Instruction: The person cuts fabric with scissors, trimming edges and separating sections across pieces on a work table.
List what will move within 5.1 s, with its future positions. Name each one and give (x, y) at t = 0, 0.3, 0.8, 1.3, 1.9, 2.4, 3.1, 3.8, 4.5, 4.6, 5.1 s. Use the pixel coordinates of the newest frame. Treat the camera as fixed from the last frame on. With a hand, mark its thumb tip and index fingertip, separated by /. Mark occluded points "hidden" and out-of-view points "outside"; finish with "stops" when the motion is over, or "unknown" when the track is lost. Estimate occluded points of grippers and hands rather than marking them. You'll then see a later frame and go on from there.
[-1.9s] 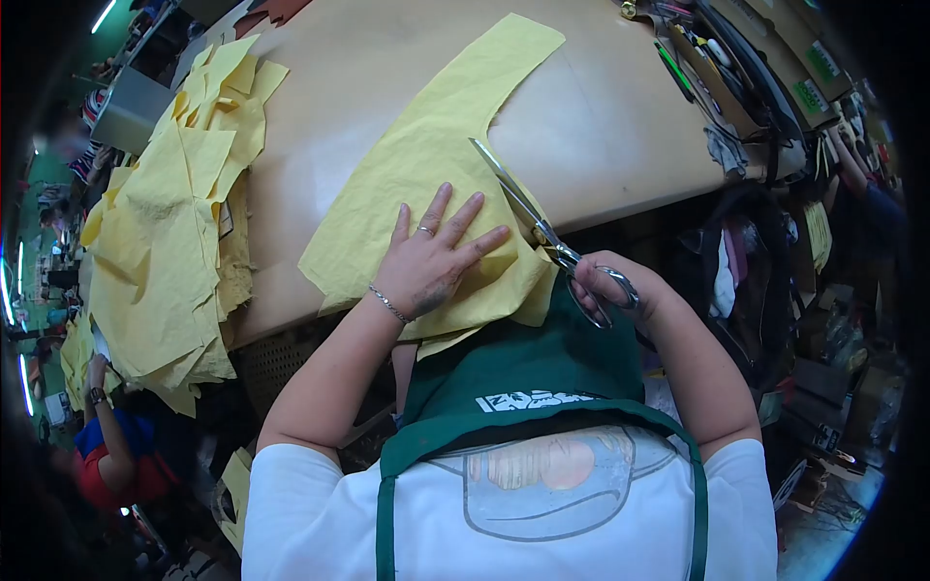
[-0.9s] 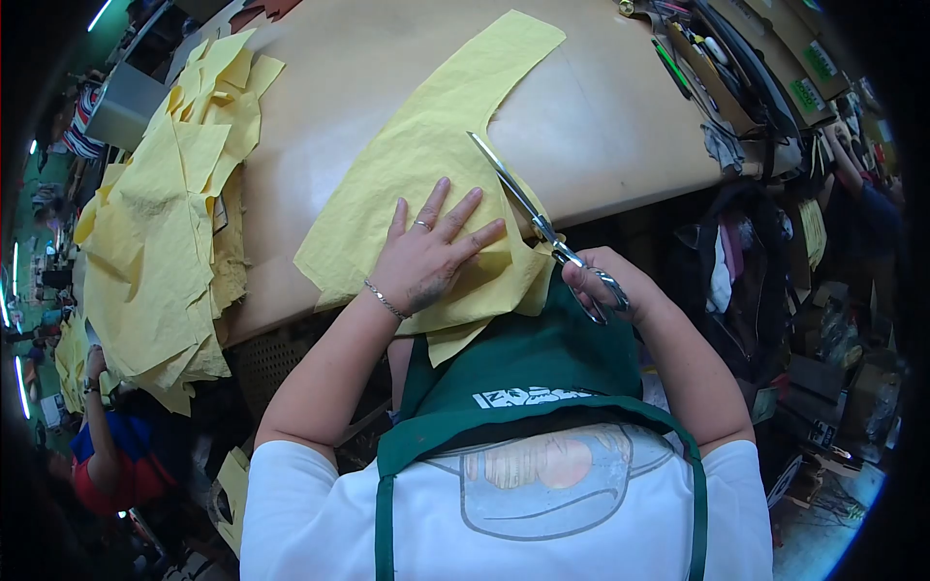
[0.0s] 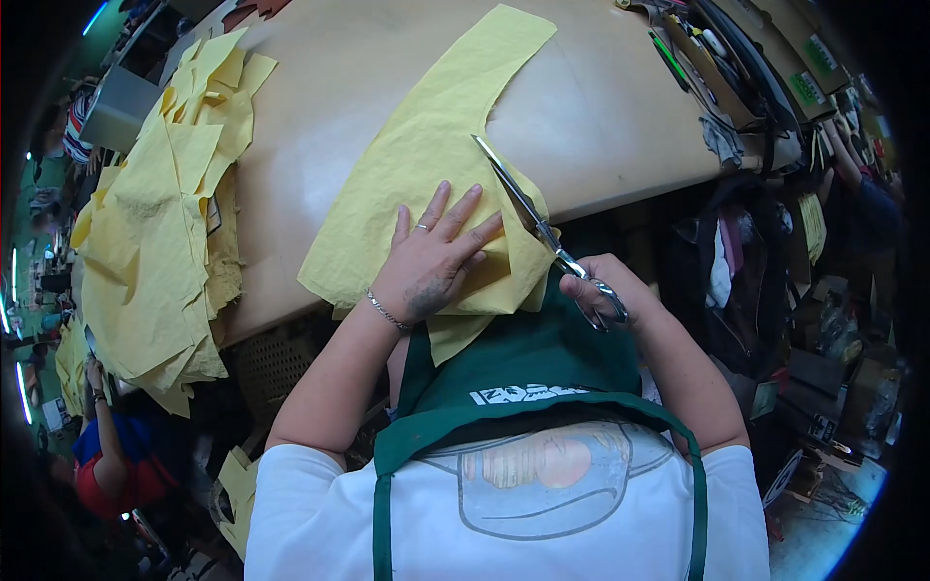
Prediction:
large metal scissors: (549, 237) (552, 241) (568, 269) (587, 279) (579, 266) (589, 283) (599, 291) (545, 170) (553, 165) (562, 168) (581, 221)
yellow fabric panel: (426, 168) (431, 170) (447, 176) (458, 183) (464, 193) (477, 199) (504, 198) (509, 213) (521, 212) (523, 199) (510, 158)
left hand: (472, 255)/(497, 219) (487, 253)/(508, 212) (502, 244)/(518, 201) (522, 266)/(538, 223) (528, 285)/(545, 244) (541, 280)/(548, 235) (540, 279)/(545, 232) (557, 308)/(570, 256) (555, 308)/(567, 255) (523, 270)/(539, 221) (523, 234)/(545, 189)
right hand: (558, 284)/(581, 302) (555, 289)/(577, 306) (559, 299)/(584, 311) (585, 296)/(593, 315) (586, 286)/(579, 305) (584, 299)/(582, 313) (581, 305)/(591, 319) (572, 277)/(573, 292) (571, 292)/(566, 287) (573, 284)/(568, 286) (597, 262)/(592, 289)

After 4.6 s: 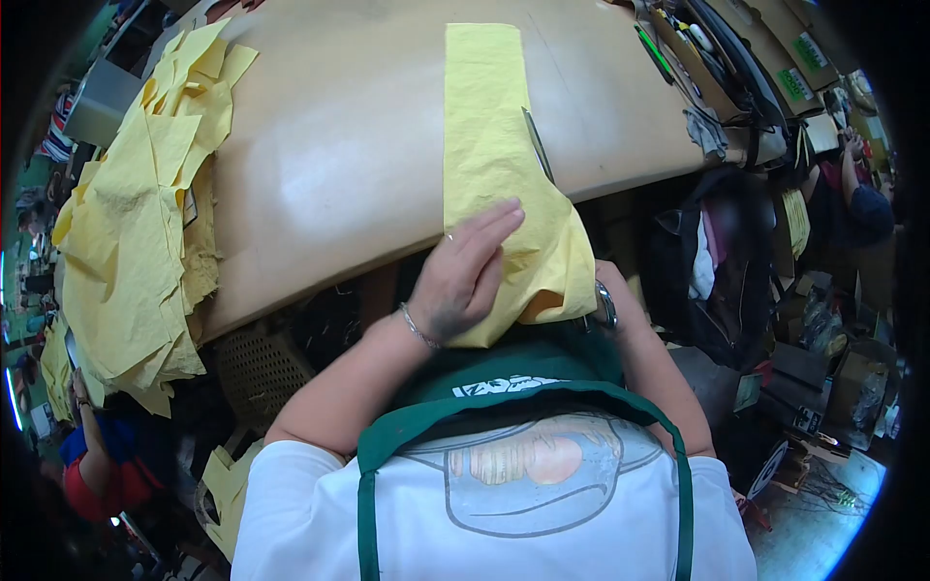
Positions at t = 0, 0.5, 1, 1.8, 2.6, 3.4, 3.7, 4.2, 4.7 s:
large metal scissors: (542, 157) (562, 210) (573, 231) (584, 258) (590, 268) (575, 229) (575, 234) (570, 220) (566, 219)
yellow fabric panel: (501, 186) (489, 146) (492, 160) (495, 171) (499, 176) (499, 188) (498, 191) (501, 202) (503, 210)
left hand: (502, 259)/(518, 208) (502, 224)/(525, 178) (518, 244)/(534, 205) (531, 260)/(548, 219) (539, 266)/(558, 225) (545, 294)/(561, 256) (539, 298)/(557, 258) (537, 314)/(558, 275) unknown
right hand: (554, 274)/(548, 276) (578, 250)/(573, 279) (599, 277)/(588, 297) (585, 285)/(585, 302) (583, 299)/(592, 311) (589, 285)/(580, 294) (585, 289)/(582, 303) (588, 261)/(577, 288) (574, 260)/(576, 288)

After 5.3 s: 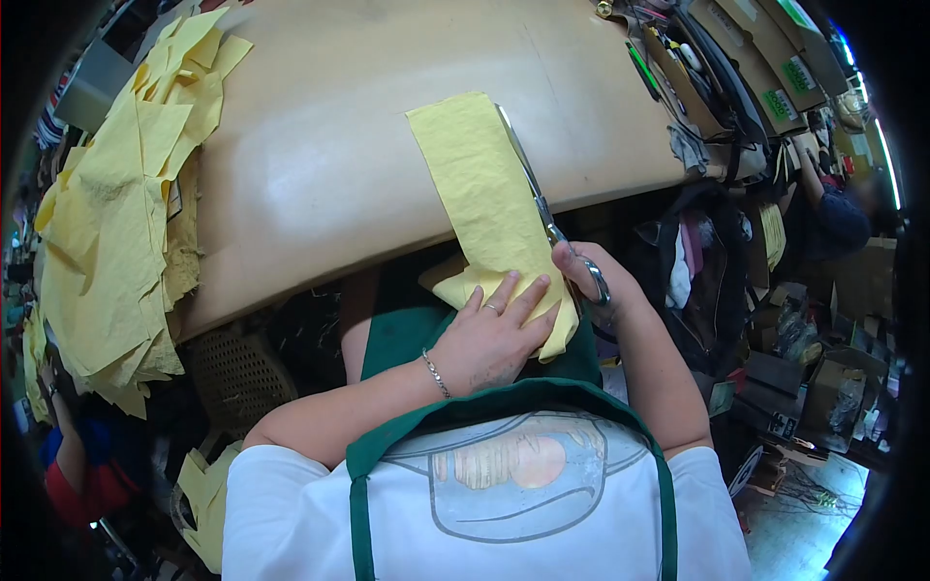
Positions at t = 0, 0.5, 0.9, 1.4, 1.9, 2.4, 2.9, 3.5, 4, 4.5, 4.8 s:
large metal scissors: (545, 214) (545, 217) (531, 190) (523, 177) (564, 152) (383, 142) (439, 74) (564, 263) (532, 231) (536, 240) (539, 249)
yellow fabric panel: (493, 225) (493, 227) (491, 231) (491, 231) (395, 211) (304, 201) (300, 205) (326, 191) (332, 195) (337, 200) (338, 200)
left hand: (522, 344)/(545, 307) (523, 348)/(549, 311) (523, 354)/(546, 317) (518, 356)/(539, 319) (354, 307)/(372, 280) (241, 242)/(259, 233) (416, 178)/(410, 128) (431, 166)/(438, 149) unknown
right hand: (559, 246)/(549, 279) (543, 255)/(548, 282) (533, 221)/(543, 259) (522, 209)/(546, 249) (538, 195)/(552, 221) (427, 174)/(445, 158) (435, 130)/(461, 143) (562, 319)/(573, 331) (533, 280)/(542, 308) (537, 291)/(549, 315) (534, 295)/(556, 323)

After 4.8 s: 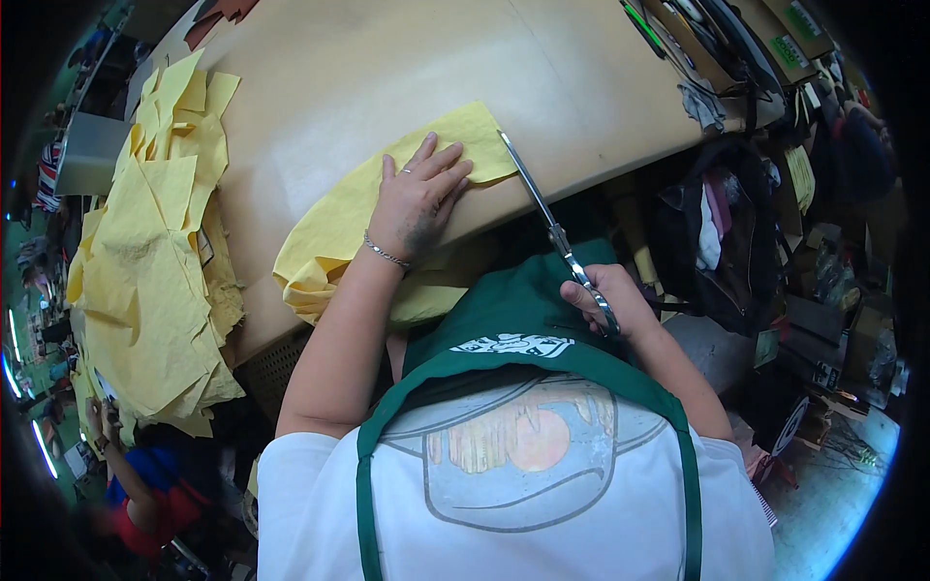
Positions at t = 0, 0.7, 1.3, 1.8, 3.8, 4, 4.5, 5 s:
large metal scissors: (559, 238) (546, 215) (538, 194) (557, 45) (562, 41) (564, 44) (565, 36) (565, 31)
yellow fabric panel: (359, 221) (357, 222) (356, 223) (309, 215) (109, 227) (116, 288) (138, 268) (138, 268)
yellow fabric panel: (254, 504) (254, 504) (254, 504) (254, 504) (254, 504) (254, 504) (254, 504) (279, 546)
right hand: (558, 287)/(585, 306) (544, 260)/(567, 285) (532, 234)/(562, 264) (552, 97)/(593, 88) (560, 85)/(594, 68) (561, 84)/(595, 67) (559, 78)/(596, 67) (563, 76)/(603, 71)

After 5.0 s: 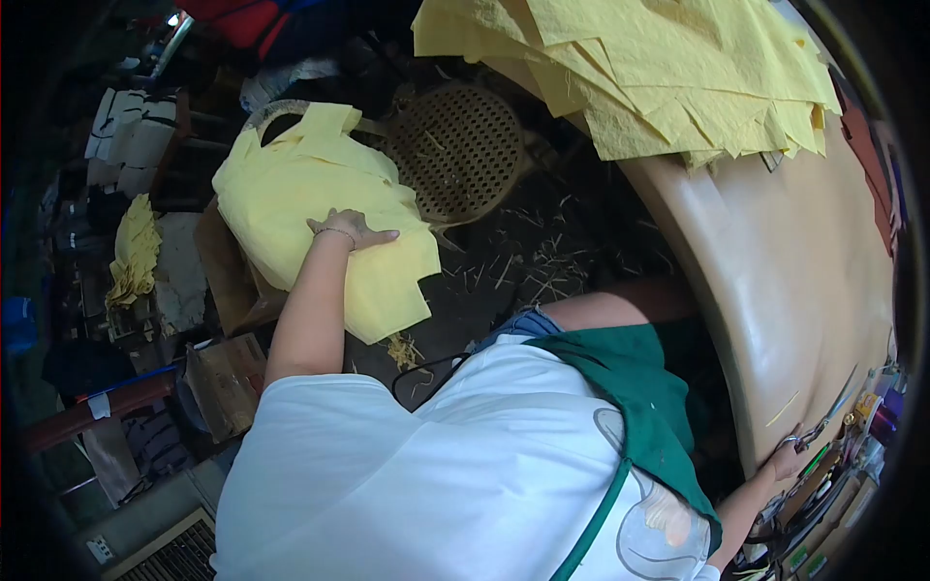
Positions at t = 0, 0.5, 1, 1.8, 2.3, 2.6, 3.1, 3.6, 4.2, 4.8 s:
large metal scissors: (822, 423) (820, 427) (818, 422) (738, 534) (804, 474) (804, 440) stops
yellow fabric panel: (320, 218) (333, 221) (318, 218) (818, 311) (801, 364) (798, 385) (792, 366) (781, 356) (790, 359) (787, 365)
left hand: (390, 240)/(357, 223) (382, 223)/(368, 227) (180, 192)/(198, 171) (833, 417)/(850, 386) (787, 447)/(797, 433) (808, 344)/(819, 328) (857, 222)/(844, 188) (861, 240)/(850, 224) (845, 257)/(857, 236) (841, 285)/(844, 272)
right hand: (800, 424)/(797, 445) (799, 424)/(796, 445) (794, 414)/(791, 435) (718, 518)/(712, 533) (782, 474)/(779, 483) (785, 449)/(793, 460) stops

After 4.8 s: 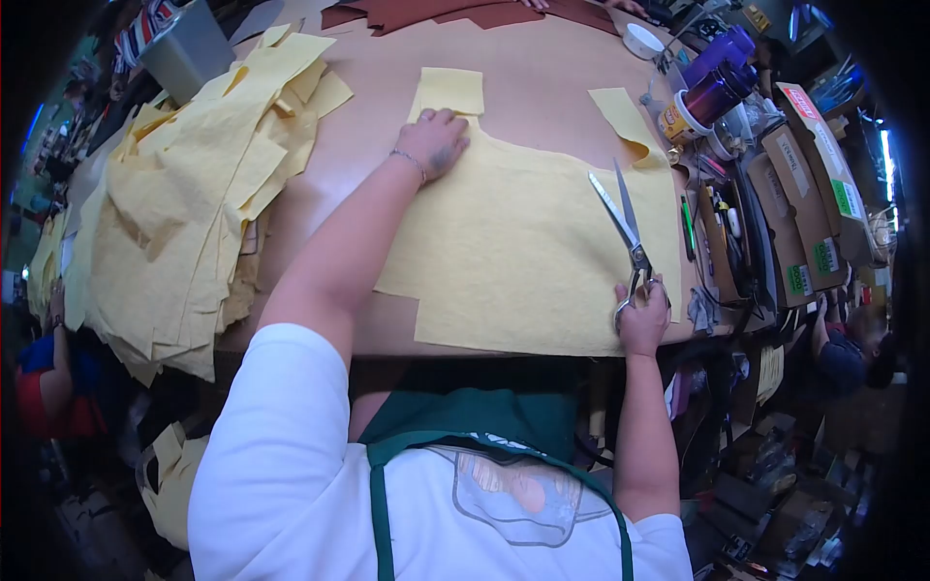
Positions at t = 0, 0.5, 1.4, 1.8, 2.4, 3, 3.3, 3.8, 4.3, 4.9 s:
large metal scissors: (638, 259) (639, 266) (664, 187) (593, 361) (511, 428) (470, 415) (457, 408) (456, 401) (457, 400) (455, 393)
left hand: (464, 142)/(460, 127) (473, 71)/(460, 55) (507, 291)/(495, 247) outside (382, 519)/(396, 520) (416, 349)/(418, 331) (436, 337)/(434, 348) stops
right hand: (619, 292)/(648, 277) (617, 297)/(649, 274) (645, 234)/(666, 233) (565, 388)/(581, 401) (502, 474)/(522, 470) (487, 459)/(484, 469) (466, 453)/(469, 461) (458, 446)/(468, 452) (454, 442)/(472, 448) (451, 425)/(470, 440)

